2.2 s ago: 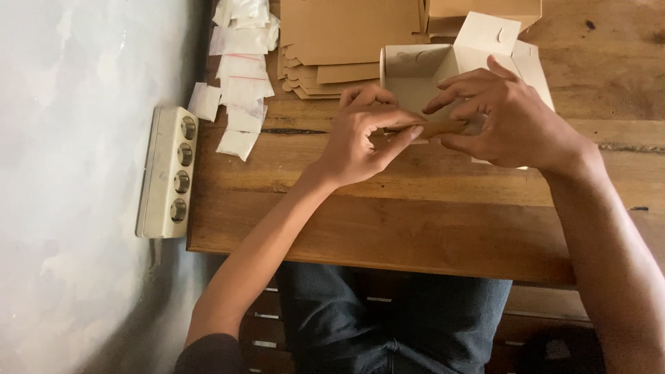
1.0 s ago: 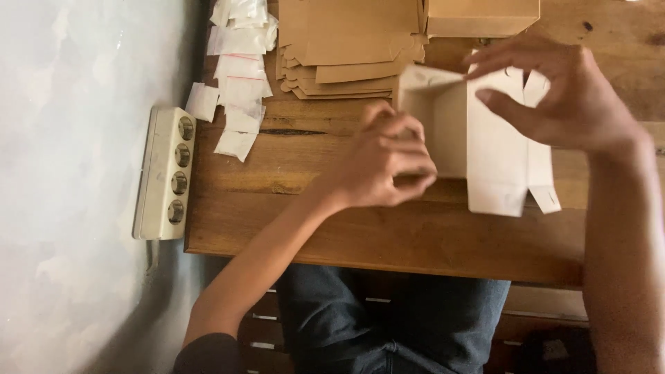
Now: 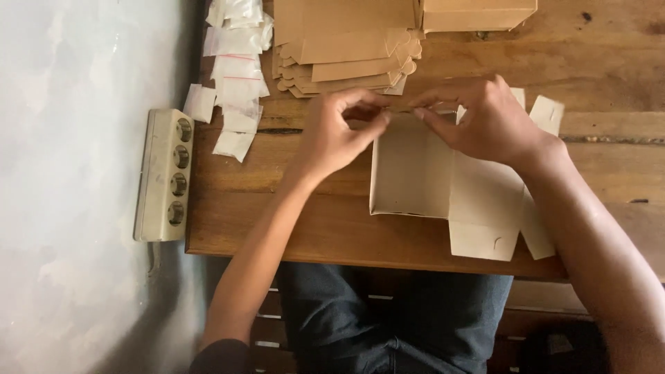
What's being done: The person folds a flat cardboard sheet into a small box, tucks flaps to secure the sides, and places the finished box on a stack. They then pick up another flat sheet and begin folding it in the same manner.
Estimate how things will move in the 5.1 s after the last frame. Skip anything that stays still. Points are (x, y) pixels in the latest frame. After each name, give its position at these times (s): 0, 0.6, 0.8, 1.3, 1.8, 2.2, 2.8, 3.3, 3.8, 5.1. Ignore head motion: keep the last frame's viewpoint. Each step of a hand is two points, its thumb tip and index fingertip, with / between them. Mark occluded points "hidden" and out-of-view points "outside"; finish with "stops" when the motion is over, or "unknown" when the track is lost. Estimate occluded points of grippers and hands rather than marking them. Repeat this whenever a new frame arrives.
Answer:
folded brown cardboard box: (449, 168) (456, 177) (461, 172) (459, 170) (445, 92) (401, 49) (397, 59) (372, 94) (369, 86) (353, 84)
left hand: (387, 120)/(391, 113) (402, 131)/(403, 122) (401, 135)/(399, 129) (400, 128)/(398, 125) (362, 86)/(358, 86) (336, 82)/(330, 84) (370, 91)/(361, 96) (384, 125)/(411, 128) (408, 111)/(402, 112) (408, 112)/(411, 98)
right hand: (419, 113)/(410, 105) (413, 121)/(404, 117) (427, 103)/(411, 97) (416, 123)/(421, 113) (494, 42)/(496, 5) (506, 13)/(493, 2) (473, 48)/(485, 26) (457, 86)/(459, 72) (460, 65)/(456, 62) (424, 86)/(429, 82)

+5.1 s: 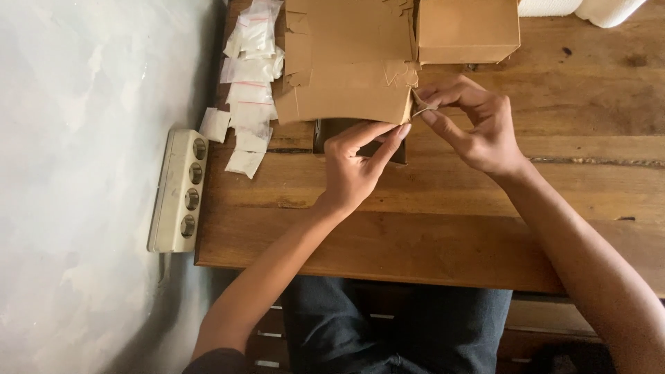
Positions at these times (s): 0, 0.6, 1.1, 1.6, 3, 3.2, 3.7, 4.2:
left hand: (405, 134)/(407, 121) (405, 134)/(403, 124) (404, 131)/(401, 121) (412, 132)/(402, 119) (396, 124)/(386, 127) stops
right hand: (419, 111)/(423, 108) (414, 114)/(419, 112) (411, 121)/(416, 112) (409, 126)/(413, 115) unknown

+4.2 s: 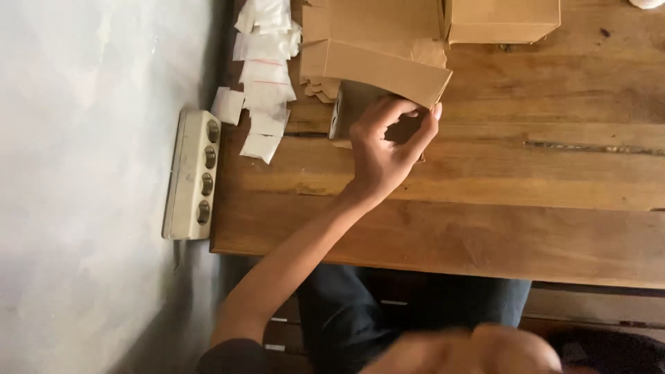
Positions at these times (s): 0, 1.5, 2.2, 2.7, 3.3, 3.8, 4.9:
folded brown cardboard box: (384, 91) (455, 80) (489, 89) (503, 79) (483, 65) (478, 74) (485, 67)
left hand: (439, 106)/(430, 113) (374, 70)/(369, 57) (396, 76)/(407, 73) (412, 81)/(412, 79) (416, 91)/(411, 83) (421, 95)/(417, 85) (418, 101)/(423, 96)

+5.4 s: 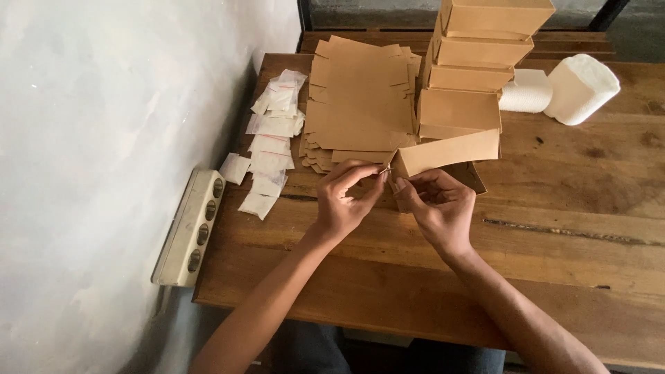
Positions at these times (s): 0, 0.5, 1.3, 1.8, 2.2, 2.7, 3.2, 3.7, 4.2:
folded brown cardboard box: (442, 166) (442, 167) (440, 166) (441, 165) (443, 168) (428, 170) (388, 179) stops
left hand: (384, 175)/(387, 169) (383, 176)/(388, 170) (388, 178)/(390, 173) (385, 177)/(387, 172) (389, 178)/(394, 173) (378, 171)/(377, 163) (345, 151)/(347, 141) (345, 150)/(346, 149) (370, 161)/(345, 130)
right hand: (400, 182)/(408, 181) (397, 183)/(403, 183) (402, 184)/(408, 184) (403, 184)/(409, 184) (399, 186)/(405, 186) (396, 200)/(391, 165) (445, 170)/(447, 146) (412, 185)/(416, 149) (443, 159)/(434, 145)

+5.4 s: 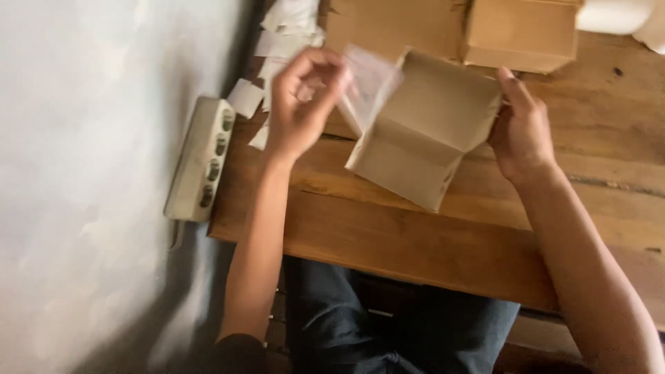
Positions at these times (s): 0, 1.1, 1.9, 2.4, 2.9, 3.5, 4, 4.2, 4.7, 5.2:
folded brown cardboard box: (424, 130) (407, 132) (383, 152) (403, 157) (402, 157) (502, 47) (530, 26) (542, 17) (537, 22) (548, 23)
small plastic sachet of white powder: (364, 88) (399, 167) hidden hidden hidden hidden hidden hidden hidden hidden
left hand: (347, 77)/(346, 74) (432, 209)/(332, 150) (409, 197)/(353, 147) (375, 202)/(351, 172) (396, 190)/(375, 132) (352, 174)/(359, 139) (431, 164)/(414, 115) (457, 101)/(441, 45) (474, 93)/(468, 34) (484, 95)/(480, 34)
right hand: (501, 72)/(485, 81) (455, 129)/(465, 80) (407, 182)/(401, 137) (419, 212)/(410, 122) (391, 194)/(392, 131) (490, 100)/(511, 13) unknown

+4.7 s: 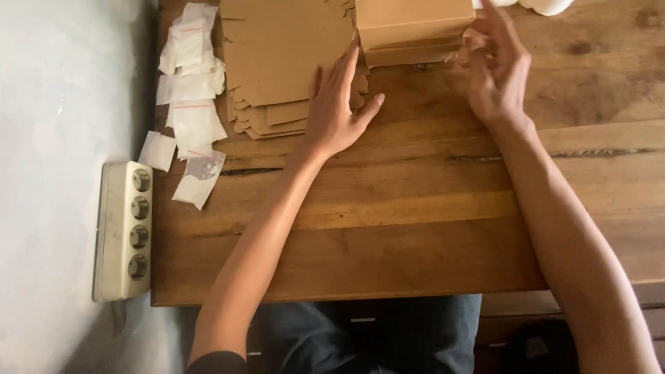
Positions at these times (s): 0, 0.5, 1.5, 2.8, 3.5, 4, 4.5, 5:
flat die-cut cardboard sheet: (289, 45) (289, 45) (284, 26) (316, 128) (343, 170) (327, 226) (323, 221) (325, 218)
left hand: (381, 95)/(355, 42) (390, 96)/(367, 40) (288, 72)/(295, 71) (220, 165)/(205, 158) (392, 229)/(387, 159) (378, 284)/(371, 212) (396, 262)/(384, 191) (401, 258)/(386, 188)
right hand: (479, 41)/outside (478, 43)/outside (491, 45)/outside (434, 99)/(412, 100) (426, 139)/(429, 160) (410, 230)/(422, 200) stops

